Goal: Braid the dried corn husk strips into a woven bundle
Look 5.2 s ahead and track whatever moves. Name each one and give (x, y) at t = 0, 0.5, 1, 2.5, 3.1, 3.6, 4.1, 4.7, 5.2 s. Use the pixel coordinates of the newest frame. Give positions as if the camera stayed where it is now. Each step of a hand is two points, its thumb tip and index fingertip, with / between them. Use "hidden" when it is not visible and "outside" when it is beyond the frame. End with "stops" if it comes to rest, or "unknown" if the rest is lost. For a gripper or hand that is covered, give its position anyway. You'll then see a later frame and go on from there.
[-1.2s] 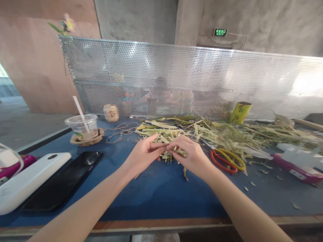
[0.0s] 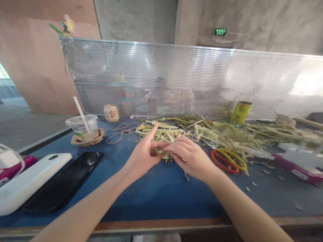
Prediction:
braided corn husk bundle: (167, 153) (169, 152) (169, 146) (170, 146) (167, 149) (171, 151) (171, 151) (166, 153) (168, 151)
left hand: (167, 153)/(155, 123) (169, 152)/(153, 120) (169, 151)/(147, 123) (165, 143)/(150, 116) (167, 141)/(148, 121) (172, 149)/(160, 128) (173, 152)/(162, 127) (172, 157)/(165, 131) (169, 153)/(161, 127)
right hand: (172, 153)/(164, 153) (173, 151)/(165, 146) (167, 149)/(165, 144) (172, 142)/(176, 144) (169, 144)/(165, 146) (169, 147)/(168, 147) (170, 148)/(172, 150) (166, 161)/(173, 164) (183, 135)/(178, 159)

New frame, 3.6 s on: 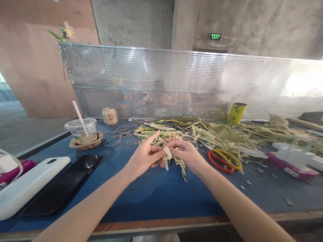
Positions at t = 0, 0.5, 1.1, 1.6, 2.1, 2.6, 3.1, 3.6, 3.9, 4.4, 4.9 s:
braided corn husk bundle: (168, 152) (167, 152) (164, 154) (165, 152) (165, 153) (165, 149) (163, 147) (163, 151) (163, 149) (164, 150) (163, 147)
left hand: (169, 150)/(157, 130) (169, 153)/(159, 129) (169, 157)/(162, 132) (166, 154)/(159, 129) (166, 151)/(150, 126) (165, 151)/(146, 124) (165, 147)/(142, 120) (162, 147)/(151, 123) (161, 142)/(147, 120) (163, 155)/(144, 122) (162, 145)/(144, 119)
right hand: (167, 148)/(165, 148) (167, 149)/(169, 151) (163, 162)/(170, 164) (179, 137)/(174, 160) (168, 157)/(170, 163) (169, 154)/(167, 144) (165, 150)/(163, 152) (163, 152)/(162, 154) (163, 150)/(169, 156) (167, 145)/(170, 149) (166, 146)/(169, 149)

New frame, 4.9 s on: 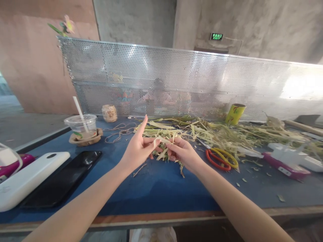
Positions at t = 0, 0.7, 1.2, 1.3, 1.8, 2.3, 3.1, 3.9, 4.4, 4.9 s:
left hand: (162, 142)/(145, 116) (162, 141)/(145, 117) (165, 150)/(146, 123) (164, 152)/(145, 123) (164, 149)/(147, 125) (165, 144)/(142, 120) (165, 145)/(146, 117) (166, 147)/(150, 122) (164, 143)/(150, 121) (161, 139)/(144, 124)
right hand: (166, 143)/(168, 146) (165, 144)/(164, 151) (163, 149)/(167, 147) (163, 148)/(167, 149) (171, 139)/(168, 142) (174, 136)/(166, 144) (170, 140)/(160, 132) (171, 137)/(176, 152) (164, 151)/(164, 159) (165, 152)/(166, 160)

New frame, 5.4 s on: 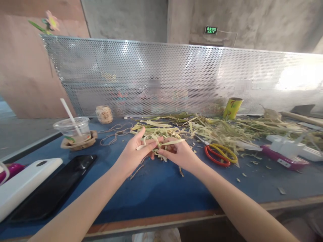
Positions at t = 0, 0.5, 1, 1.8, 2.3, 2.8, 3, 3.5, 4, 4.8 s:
braided corn husk bundle: (159, 145) (161, 146) (164, 148) (165, 147) (164, 146) (165, 147) (165, 147) (165, 149) (165, 148) (164, 156)
left hand: (160, 142)/(144, 126) (163, 149)/(144, 125) (164, 146)/(148, 127) (165, 146)/(155, 131) (161, 144)/(149, 124) (164, 148)/(140, 127) (164, 148)/(139, 125) (165, 155)/(147, 130) (158, 141)/(144, 121) (165, 156)/(159, 134)
right hand: (158, 151)/(162, 151) (163, 142)/(161, 144) (163, 143)/(166, 145) (160, 145)/(165, 145) (167, 137)/(168, 141) (162, 143)/(164, 143) (161, 147)/(164, 143) (161, 147)/(163, 148) (163, 143)/(170, 146) (159, 150)/(163, 153)

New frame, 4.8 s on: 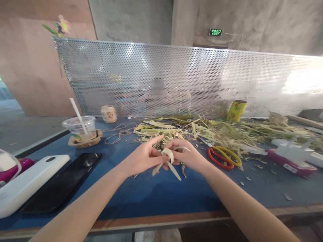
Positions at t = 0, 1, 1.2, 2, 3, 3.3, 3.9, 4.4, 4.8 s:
braided corn husk bundle: (168, 156) (159, 150) (159, 146) (164, 145) (162, 147) (166, 148) (167, 147) (166, 146) (163, 152)
left hand: (169, 156)/(163, 134) (165, 146)/(149, 129) (161, 142)/(147, 129) (163, 146)/(146, 122) (161, 146)/(150, 133) (166, 148)/(148, 127) (167, 147)/(150, 128) (165, 145)/(152, 131) (164, 144)/(151, 129)
right hand: (164, 150)/(167, 153) (176, 137)/(183, 132) (168, 153)/(163, 154) (165, 144)/(171, 145) (168, 152)/(161, 152) (168, 146)/(164, 147) (168, 145)/(175, 131) (173, 143)/(171, 144) (167, 152)/(162, 154)

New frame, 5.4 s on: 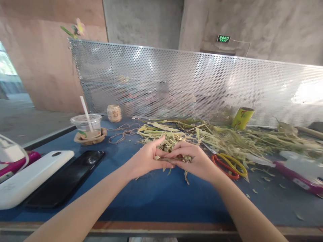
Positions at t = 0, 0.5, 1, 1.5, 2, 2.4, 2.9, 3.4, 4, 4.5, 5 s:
braided corn husk bundle: (174, 159) (172, 158) (174, 164) (177, 166) (174, 161) stops
left hand: (175, 164)/(165, 134) (178, 171)/(158, 131) (179, 176)/(156, 133) (179, 177)/(163, 138) (175, 166)/(166, 143) (174, 163)/(169, 147) (177, 164)/(170, 141) (176, 166)/(174, 141) (176, 169)/(178, 144) (174, 163)/(176, 148) (175, 163)/(176, 145)
right hand: (173, 159)/(166, 159) (164, 163)/(159, 163) (165, 161)/(164, 166) (177, 154)/(180, 154) (178, 159)/(174, 161) (180, 164)/(172, 160) (181, 162)/(171, 158) (180, 161)/(173, 151) (182, 166)/(172, 157) (181, 165)/(177, 162) (180, 163)/(182, 161)

